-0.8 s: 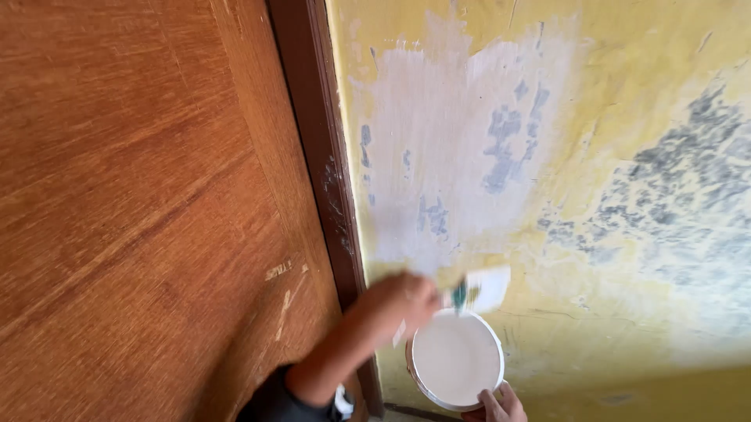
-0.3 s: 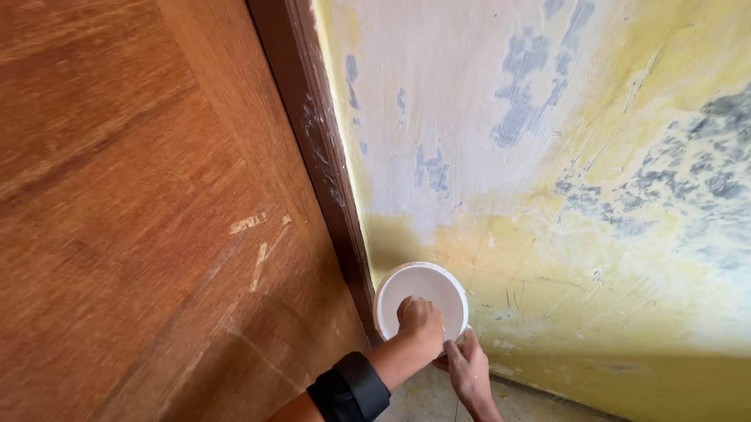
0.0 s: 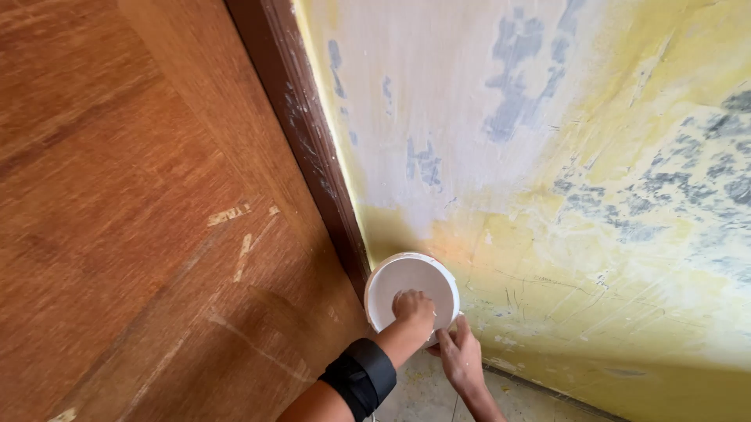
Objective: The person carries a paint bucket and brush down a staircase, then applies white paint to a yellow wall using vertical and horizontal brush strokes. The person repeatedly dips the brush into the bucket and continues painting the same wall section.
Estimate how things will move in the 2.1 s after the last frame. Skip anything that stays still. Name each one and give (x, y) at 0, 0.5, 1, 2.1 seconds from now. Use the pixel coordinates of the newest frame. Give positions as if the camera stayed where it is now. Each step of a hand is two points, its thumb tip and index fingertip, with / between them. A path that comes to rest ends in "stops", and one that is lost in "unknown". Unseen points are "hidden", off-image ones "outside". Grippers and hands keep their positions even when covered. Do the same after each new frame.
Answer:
white plastic paint bucket: (411, 297) (419, 306) (414, 318) (400, 259)
green-handled paintbrush: (418, 284) (413, 306) (371, 341) (345, 298)
left hand: (423, 319)/(420, 317) (397, 314)/(395, 312) (344, 353)/(341, 363) (321, 325)/(323, 312)
right hand: (442, 330)/(446, 325) (447, 333)/(451, 325) (446, 339)/(461, 322) (427, 274)/(432, 262)

